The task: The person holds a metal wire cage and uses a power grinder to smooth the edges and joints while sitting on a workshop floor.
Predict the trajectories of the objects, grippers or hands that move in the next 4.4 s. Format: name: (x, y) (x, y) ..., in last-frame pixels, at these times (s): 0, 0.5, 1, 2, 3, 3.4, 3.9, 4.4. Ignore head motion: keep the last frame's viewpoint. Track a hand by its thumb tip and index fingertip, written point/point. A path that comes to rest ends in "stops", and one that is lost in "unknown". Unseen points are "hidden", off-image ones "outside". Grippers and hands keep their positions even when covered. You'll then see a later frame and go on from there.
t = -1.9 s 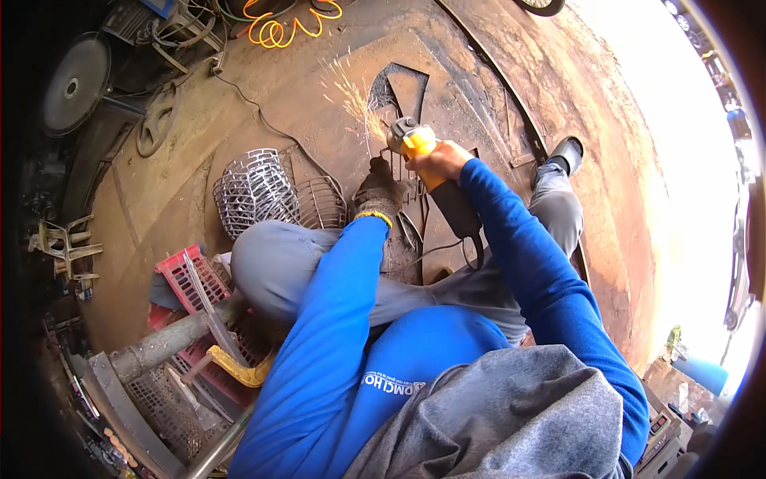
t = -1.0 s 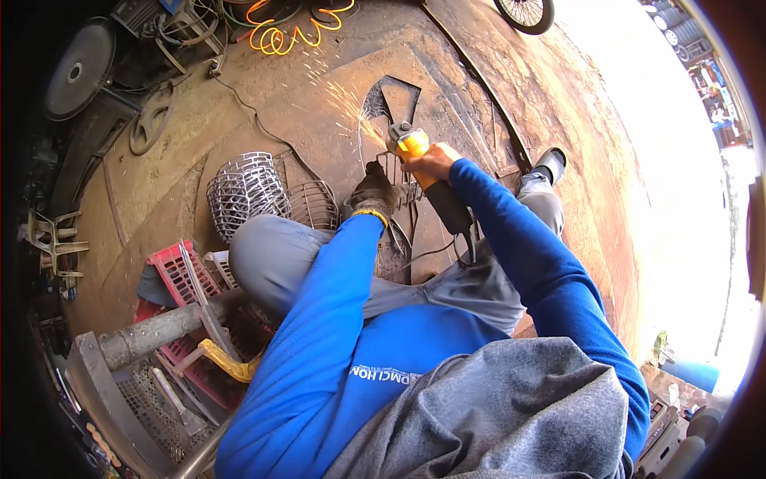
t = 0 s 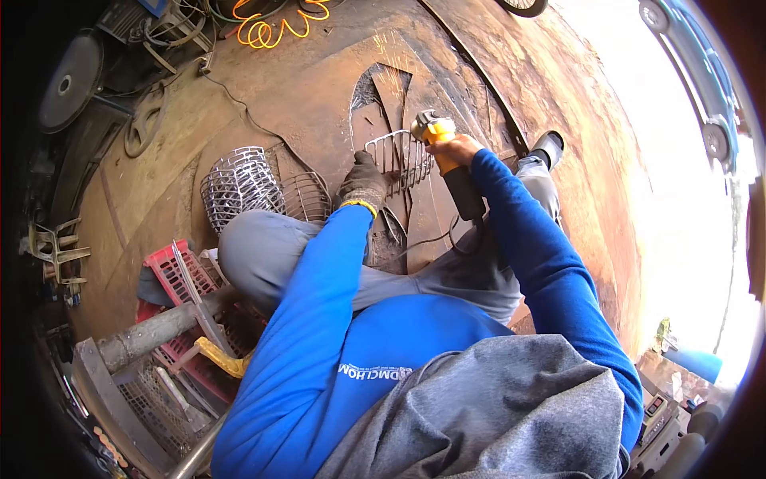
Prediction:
yellow and black angle grinder: (450, 164) (432, 168) (430, 167) (445, 178) (438, 174) stops
left hand: (396, 175)/(359, 159) (389, 178)/(354, 159) (387, 180)/(349, 158) (391, 179)/(349, 155) (391, 181)/(346, 156) (386, 179)/(348, 159) (380, 166)/(350, 132) (380, 169)/(352, 138)
right hand: (426, 148)/(436, 151) (412, 157)/(421, 153) (411, 156)/(419, 153) (430, 157)/(436, 161) (423, 151)/(425, 156) (422, 149)/(425, 153) (429, 142)/(432, 145) (427, 144)/(428, 148)

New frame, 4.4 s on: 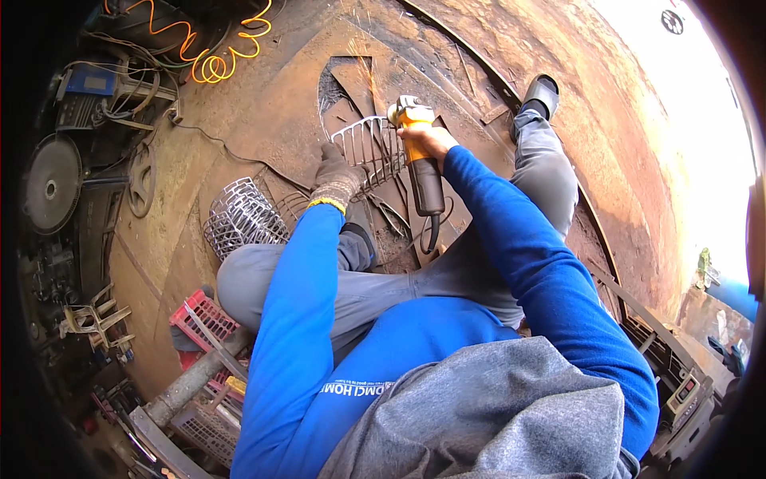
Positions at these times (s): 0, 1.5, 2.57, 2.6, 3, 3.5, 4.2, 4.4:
yellow and black angle grinder: (420, 154) (430, 159) (436, 171) (435, 171) (435, 170) (434, 168) stops
right hand: (398, 132)/(403, 133) (405, 140)/(413, 142) (409, 158)/(424, 157) (409, 158)/(423, 157) (409, 155)/(422, 155) (407, 159)/(423, 155) (408, 156)/(422, 150) (406, 156)/(419, 149)

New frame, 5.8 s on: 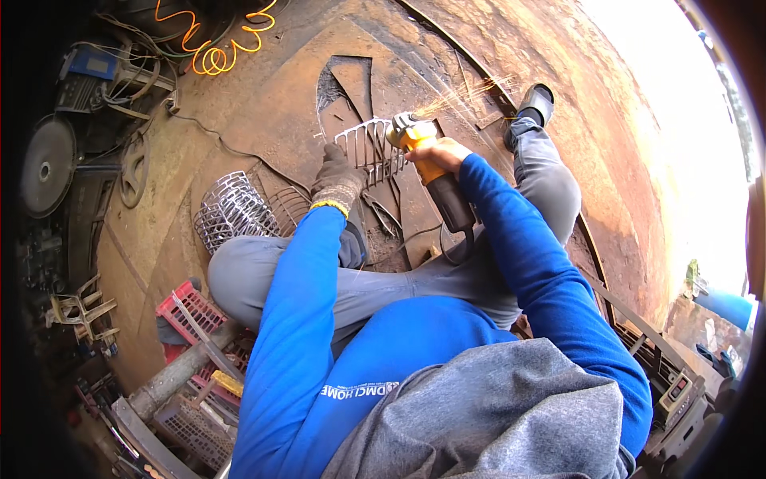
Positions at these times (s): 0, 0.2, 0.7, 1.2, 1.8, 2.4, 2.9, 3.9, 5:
right hand: (407, 155)/(416, 156) (408, 157)/(416, 155) (407, 156)/(417, 158) (409, 139)/(415, 142) (406, 140)/(412, 140) (405, 157)/(414, 153) (409, 148)/(419, 152) (413, 161)/(422, 159) (409, 153)/(424, 151)

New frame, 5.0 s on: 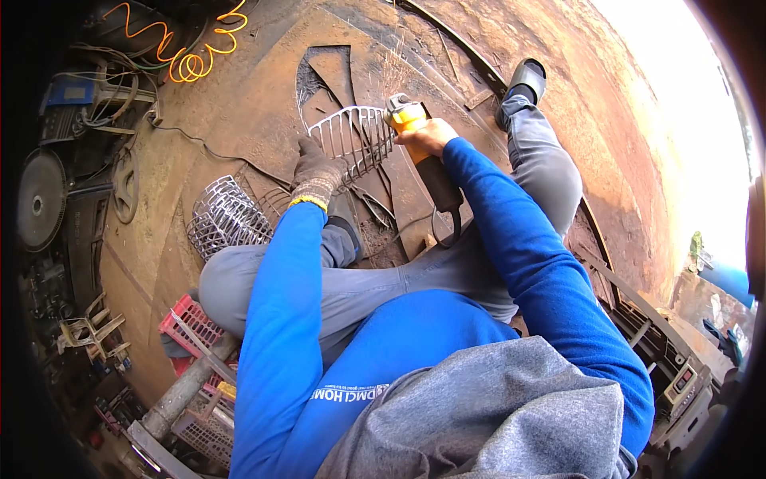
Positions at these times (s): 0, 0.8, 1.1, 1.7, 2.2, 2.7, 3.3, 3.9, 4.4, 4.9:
yellow and black angle grinder: (421, 153) (435, 152) (434, 153) (424, 154) (433, 151) (440, 154) (420, 162) (428, 169) (440, 162) (443, 144)
curved metal wire cage: (352, 141) (351, 141) (351, 141) (349, 141) (349, 141) (347, 138) (343, 137) (345, 135) (333, 137) (329, 151)
left hand: (342, 160)/(300, 138) (337, 160)/(295, 136) (336, 158)/(293, 134) (337, 160)/(292, 135) (336, 157)/(292, 134) (329, 149)/(288, 129) (327, 148)/(288, 130) (328, 145)/(288, 128) (311, 140)/(285, 141) (293, 148)/(295, 159)
right hand: (395, 141)/(412, 138) (412, 135)/(431, 136) (412, 134)/(425, 138) (398, 145)/(412, 139) (408, 140)/(420, 137) (421, 151)/(427, 139) (403, 169)/(416, 152) (411, 175)/(424, 159) (420, 163)/(431, 155) (427, 129)/(430, 130)

